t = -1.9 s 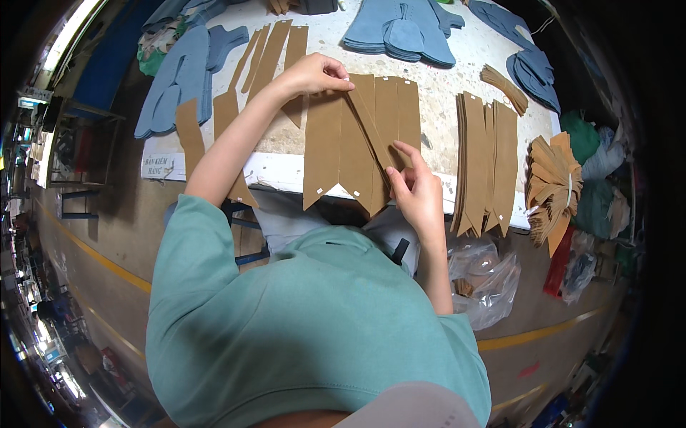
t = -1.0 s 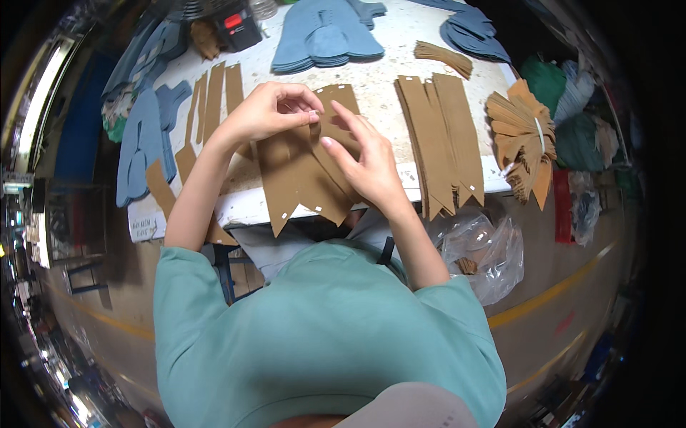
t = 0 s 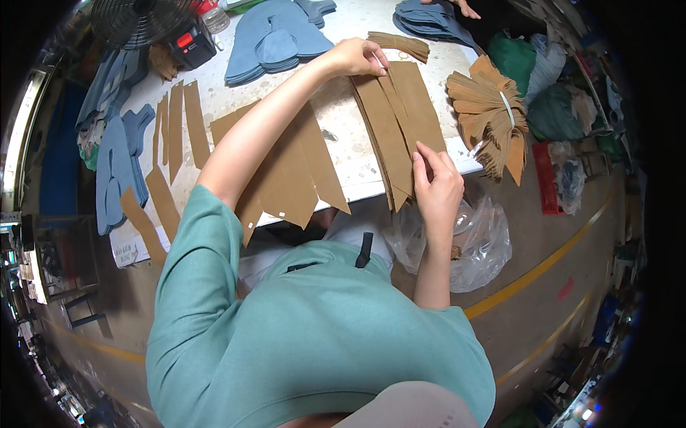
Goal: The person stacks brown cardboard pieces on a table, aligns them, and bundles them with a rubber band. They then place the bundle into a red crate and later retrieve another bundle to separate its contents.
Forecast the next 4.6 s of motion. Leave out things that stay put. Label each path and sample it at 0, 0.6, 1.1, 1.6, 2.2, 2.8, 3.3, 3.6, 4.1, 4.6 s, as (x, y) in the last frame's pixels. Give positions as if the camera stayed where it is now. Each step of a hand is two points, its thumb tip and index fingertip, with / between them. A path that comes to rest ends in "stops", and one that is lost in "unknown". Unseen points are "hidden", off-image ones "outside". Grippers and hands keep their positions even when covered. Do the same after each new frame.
pointed brown strip: (323, 158) (313, 143) (313, 134) (293, 155) (284, 151) (373, 113) (383, 129) stops
pointed brown strip: (299, 166) (299, 166) (299, 166) (299, 166) (292, 222) (375, 124) hidden hidden hidden hidden
left hand: (382, 72)/(382, 64) (299, 103)/(294, 86) (295, 79)/(295, 70) (277, 95)/(274, 85) (273, 185)/(272, 182) (271, 186)/(271, 185) (210, 198)/(211, 195) (220, 226)/(227, 230) (217, 218)/(223, 209) (220, 216)/(224, 206)
right hand: (419, 156)/(422, 145) (329, 192)/(330, 160) (337, 180)/(337, 156) (317, 194)/(317, 180) (295, 169)/(298, 134) (396, 133)/(386, 107) (409, 145)/(405, 123) (412, 165)/(403, 152) (423, 145)/(424, 131) (422, 136)/(421, 124)

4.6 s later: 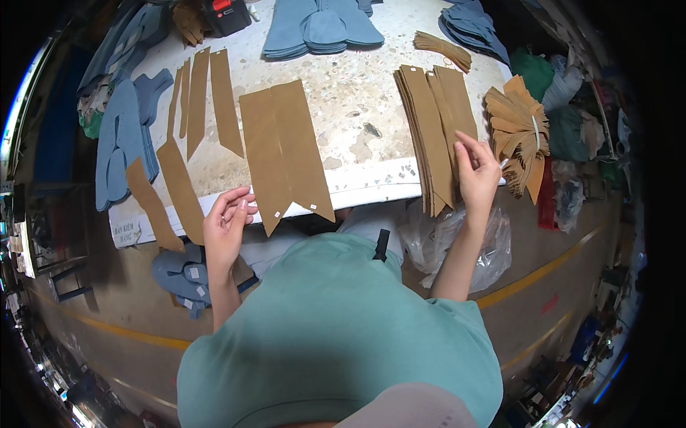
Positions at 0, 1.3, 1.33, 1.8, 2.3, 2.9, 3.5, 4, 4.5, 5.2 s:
wide brown angled strip: (300, 148) (284, 149) (276, 154) (270, 177) (377, 135) (464, 130) stops
wide brown angled strip: (265, 158) (276, 175) (274, 176) (289, 242) (378, 142) (460, 195) hidden hidden hidden hidden
wide brown angled strip: (180, 190) (180, 190) (180, 190) (180, 190) (180, 190) (180, 190) (180, 190) (180, 190) (179, 199) (305, 153)
left hand: (243, 200)/(246, 189) (276, 213)/(279, 187) (276, 213)/(281, 189) (273, 206)/(284, 190) (304, 208)/(317, 198) (264, 164)/(255, 144) (240, 127)/(233, 116) (219, 166)/(203, 154) (168, 217)/(154, 222) (142, 173)/(147, 147)
right hand: (458, 145)/(459, 133) (315, 166)/(307, 137) (311, 170)/(302, 140) (303, 187)/(297, 154) (398, 135)/(372, 114) (475, 139)/(473, 118) (468, 133)/(470, 113) (289, 163)/(274, 146) (206, 221)/(187, 189) (304, 142)/(286, 97)

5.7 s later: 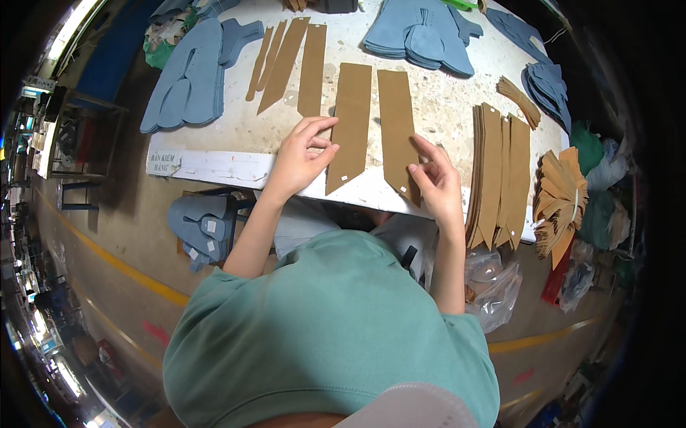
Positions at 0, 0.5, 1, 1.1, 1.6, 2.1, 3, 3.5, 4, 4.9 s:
wide brown angled strip: (350, 123) (341, 139) (333, 157) stops
wide brown angled strip: (398, 131) (377, 141) (387, 173) stops
pointed brown strip: (312, 71) (312, 71) (313, 72) (313, 72) (402, 95) (438, 157) (431, 148) stops
pointed brown strip: (284, 62) (284, 62) (288, 55) (290, 56) (309, 60) (427, 122) (406, 156) stops
pair of thin brown strips: (266, 59) (266, 59) (266, 59) (266, 59) (266, 59) (266, 59) (266, 59) (273, 51) (398, 72) (400, 172)
left hand: (335, 149)/(337, 120) (325, 167)/(328, 140) (283, 97)/(262, 94) (285, 99)/(265, 94) (267, 35)/(290, 25) (410, 156)/(423, 136) (359, 158)/(360, 141) (269, 80)/(255, 75) (353, 63)/(365, 62) (412, 162)/(416, 147)
right hand: (411, 168)/(414, 137) (388, 177)/(389, 145) (318, 85)/(325, 52) (315, 85)/(320, 52) (409, 70)/(399, 43) (445, 166)/(449, 141) (444, 179)/(440, 154) (440, 173)/(444, 149) (461, 154)/(464, 134) (425, 164)/(427, 157)

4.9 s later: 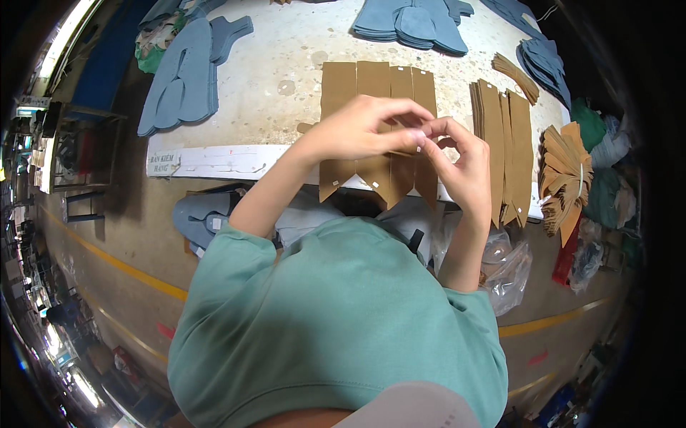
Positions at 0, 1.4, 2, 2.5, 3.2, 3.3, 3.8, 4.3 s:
pair of thin brown strips: (399, 152) (370, 136) (364, 138) (386, 144) (538, 143) (534, 148) (514, 154) (510, 149)
left hand: (411, 141)/(414, 127) (394, 141)/(393, 132) (315, 128)/(317, 123) (389, 114)/(394, 109) (529, 92)/(524, 89) (524, 90)/(520, 88) (494, 96)/(491, 92) (494, 82)/(490, 68)
right hand: (424, 143)/(426, 136) (416, 150)/(416, 142) (415, 148)/(416, 144) (417, 154)/(420, 147) (529, 161)/(532, 141) (535, 175)/(538, 159) (520, 186)/(524, 177) (505, 193)/(516, 182)

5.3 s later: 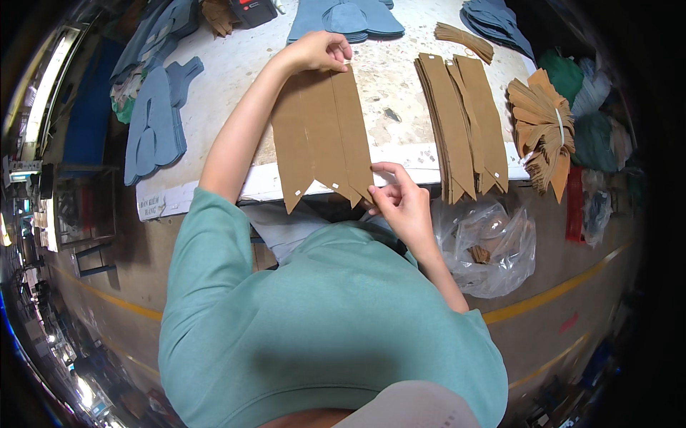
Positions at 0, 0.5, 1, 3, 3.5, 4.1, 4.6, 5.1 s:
wide brown angled strip: (292, 141) (292, 141) (292, 141) (374, 107) (490, 119) hidden hidden hidden
wide brown angled strip: (325, 137) (325, 137) (325, 137) (394, 110) (512, 121) (513, 138) stops
pointed brown strip: (353, 134) (405, 115) (453, 124) stops
pointed brown strip: (355, 199) (404, 123) (451, 132) hidden hidden hidden hidden hidden
left hand: (344, 70)/(347, 56) (378, 52)/(378, 41) (426, 52)/(423, 38) (327, 38)/(333, 23) (470, 51)/(473, 40) (421, 56)/(423, 52) (432, 63)/(420, 54) (453, 64)/(451, 57)
right hand: (372, 190)/(374, 170) (424, 181)/(419, 168) (469, 188)/(469, 180) (403, 186)/(392, 167) (505, 191)/(503, 175) (490, 178)/(488, 171) (468, 72)/(465, 68) (466, 87)/(468, 83)

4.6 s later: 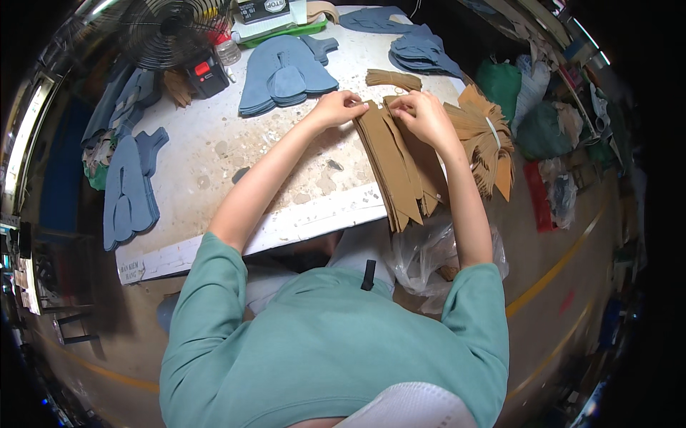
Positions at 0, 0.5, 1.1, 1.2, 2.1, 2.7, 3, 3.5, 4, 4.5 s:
bundle of thin brown strips: (408, 155) (405, 149) (412, 154) (417, 156) (400, 147) (406, 155) (407, 155) (404, 64) (268, 91) (253, 121)
left hand: (367, 109)/(356, 102) (384, 106)/(382, 100) (391, 110)/(389, 103) (394, 104)/(391, 100) (384, 113)/(370, 106) (389, 120)/(375, 109) (390, 112)/(388, 88) (413, 72)/(416, 42) (279, 89)/(284, 68) (254, 121)/(265, 101)
right hand: (397, 110)/(395, 107) (399, 123)/(401, 120) (401, 121)/(403, 112) (407, 122)/(409, 115) (412, 181)/(414, 173) (408, 118)/(411, 103) (391, 116)/(392, 102) (406, 42)/(404, 27) (399, 93)/(401, 91) (378, 72)/(381, 72)

